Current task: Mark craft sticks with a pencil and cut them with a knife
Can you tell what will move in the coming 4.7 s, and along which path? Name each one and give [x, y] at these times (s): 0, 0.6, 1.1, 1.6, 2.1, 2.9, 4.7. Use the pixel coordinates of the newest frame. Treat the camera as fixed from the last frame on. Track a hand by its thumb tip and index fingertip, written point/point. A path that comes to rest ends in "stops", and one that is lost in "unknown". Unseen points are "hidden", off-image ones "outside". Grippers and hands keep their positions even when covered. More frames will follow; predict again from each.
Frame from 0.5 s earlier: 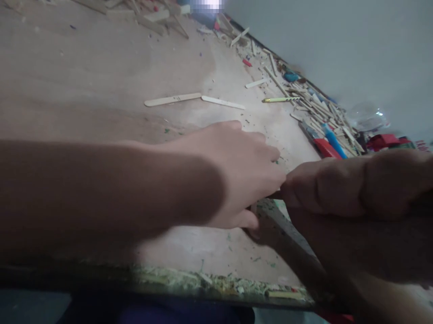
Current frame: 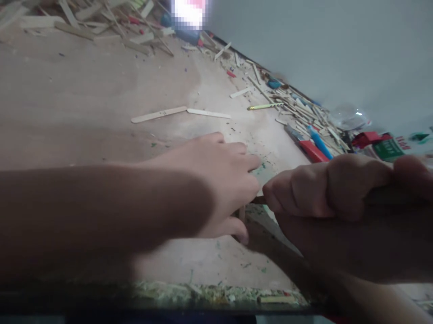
wooden-handled carving knife: [315, 198] [353, 189] [401, 169] [407, 171] [407, 174] [411, 176] [314, 206]
wooden craft stick: [242, 212] [241, 205] [246, 208] [241, 211] [236, 218] [232, 197] [242, 196]
left hand: [248, 236]/[226, 195] [243, 240]/[224, 195] [236, 190]/[223, 199] [234, 206]/[217, 203] [221, 214]/[252, 222] [232, 212]/[245, 195] [242, 215]/[242, 188]

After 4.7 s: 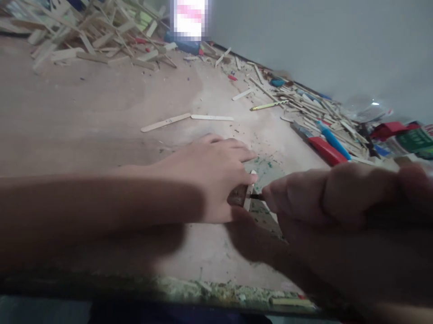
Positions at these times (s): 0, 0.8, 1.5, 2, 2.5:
wooden-handled carving knife: [315, 202] [321, 207] [307, 209] [330, 197] [320, 194]
left hand: [249, 214]/[249, 187] [250, 220]/[247, 188] [246, 211]/[246, 191] [250, 212]/[240, 190] [248, 209]/[239, 191]

